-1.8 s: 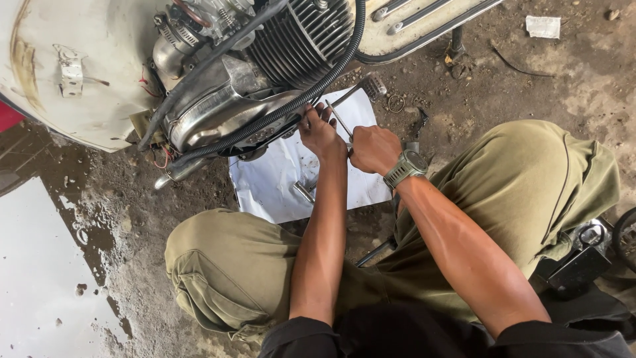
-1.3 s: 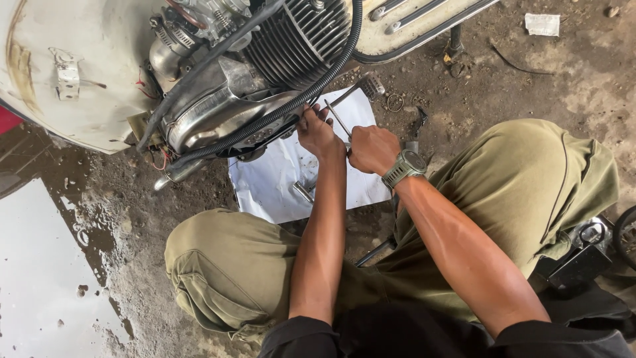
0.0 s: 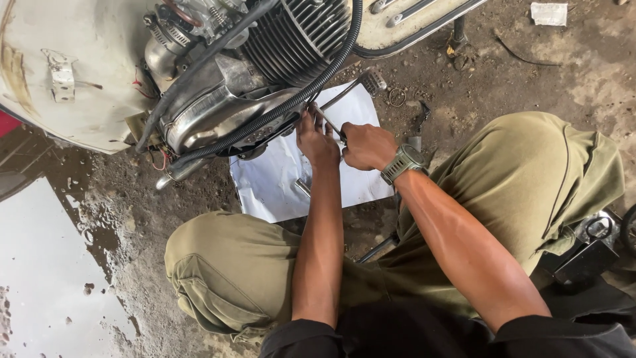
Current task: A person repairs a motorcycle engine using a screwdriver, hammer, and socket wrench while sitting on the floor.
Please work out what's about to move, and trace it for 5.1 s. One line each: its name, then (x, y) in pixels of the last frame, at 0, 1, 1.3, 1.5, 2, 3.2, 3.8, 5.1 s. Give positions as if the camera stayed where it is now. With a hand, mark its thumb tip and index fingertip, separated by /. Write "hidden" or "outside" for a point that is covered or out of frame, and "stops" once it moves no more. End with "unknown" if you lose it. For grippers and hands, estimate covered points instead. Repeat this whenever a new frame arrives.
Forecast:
screwdriver with yellow and black handle: (339, 133) (332, 138) (332, 139) (331, 140) (332, 147) stops
right hand: (348, 145)/(350, 140) (340, 157)/(343, 146) (340, 157)/(344, 146) (337, 158)/(342, 146) (328, 170)/(341, 152) (329, 177)/(340, 159) (332, 175)/(342, 157) (328, 172)/(342, 157)

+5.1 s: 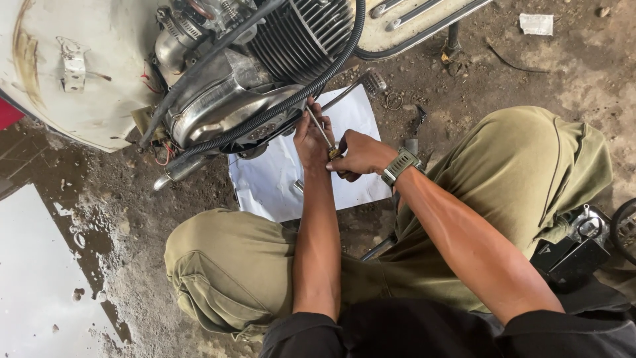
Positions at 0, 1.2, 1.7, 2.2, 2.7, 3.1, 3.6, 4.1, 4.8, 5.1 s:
screwdriver with yellow and black handle: (330, 146) (335, 145) (337, 143) (338, 142) (340, 141) (341, 142) (342, 141) (343, 139) (344, 139) (335, 140)
right hand: (326, 166)/(340, 153) (335, 164)/(349, 153) (339, 162)/(352, 150) (340, 164)/(355, 152) (342, 160)/(356, 149) (343, 160)/(357, 148) (345, 158)/(358, 147) (347, 154)/(361, 140) (346, 155)/(359, 139) (333, 160)/(344, 143)

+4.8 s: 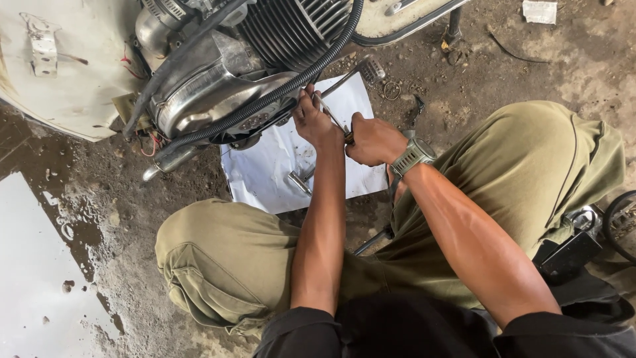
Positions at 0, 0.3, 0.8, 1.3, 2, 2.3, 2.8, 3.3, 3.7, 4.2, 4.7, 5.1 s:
screwdriver with yellow and black handle: (344, 131) (334, 133) (333, 132) (332, 132) (331, 136) (330, 138) (331, 137) (332, 135) (337, 136) (344, 134) (346, 130) (347, 130)
right hand: (346, 148)/(360, 132) (333, 154)/(344, 135) (335, 151)/(341, 134) (333, 154)/(341, 137) (328, 157)/(342, 146) (328, 159)/(343, 147) (332, 155)/(341, 147) (335, 156)/(341, 142) (342, 154)/(351, 139) (349, 147)/(358, 133) (355, 139)/(361, 126) (358, 139)/(363, 124)

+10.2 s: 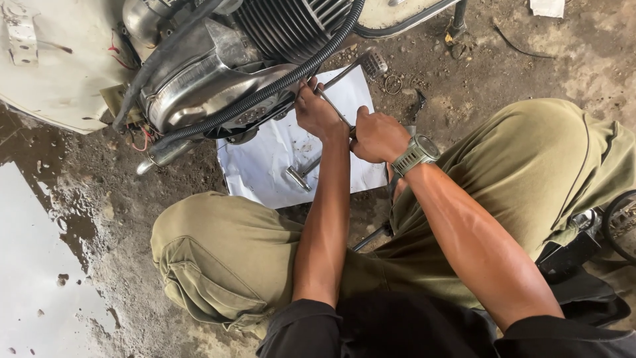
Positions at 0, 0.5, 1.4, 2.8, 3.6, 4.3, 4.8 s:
screwdriver with yellow and black handle: (351, 129) (350, 128) (350, 129) (259, 167) (242, 161) (242, 158) (222, 188)
left hand: (305, 84)/(308, 85) (306, 84)/(306, 84) (306, 88)/(308, 88) (245, 155)/(252, 150) (236, 158)/(245, 147) (237, 160)/(245, 146) (201, 180)/(211, 174)
right hand: (357, 140)/(366, 125) (356, 142)/(366, 126) (359, 142)/(367, 119) (257, 182)/(262, 176) (240, 178)/(248, 178) (247, 172)/(254, 175) (225, 192)/(234, 192)

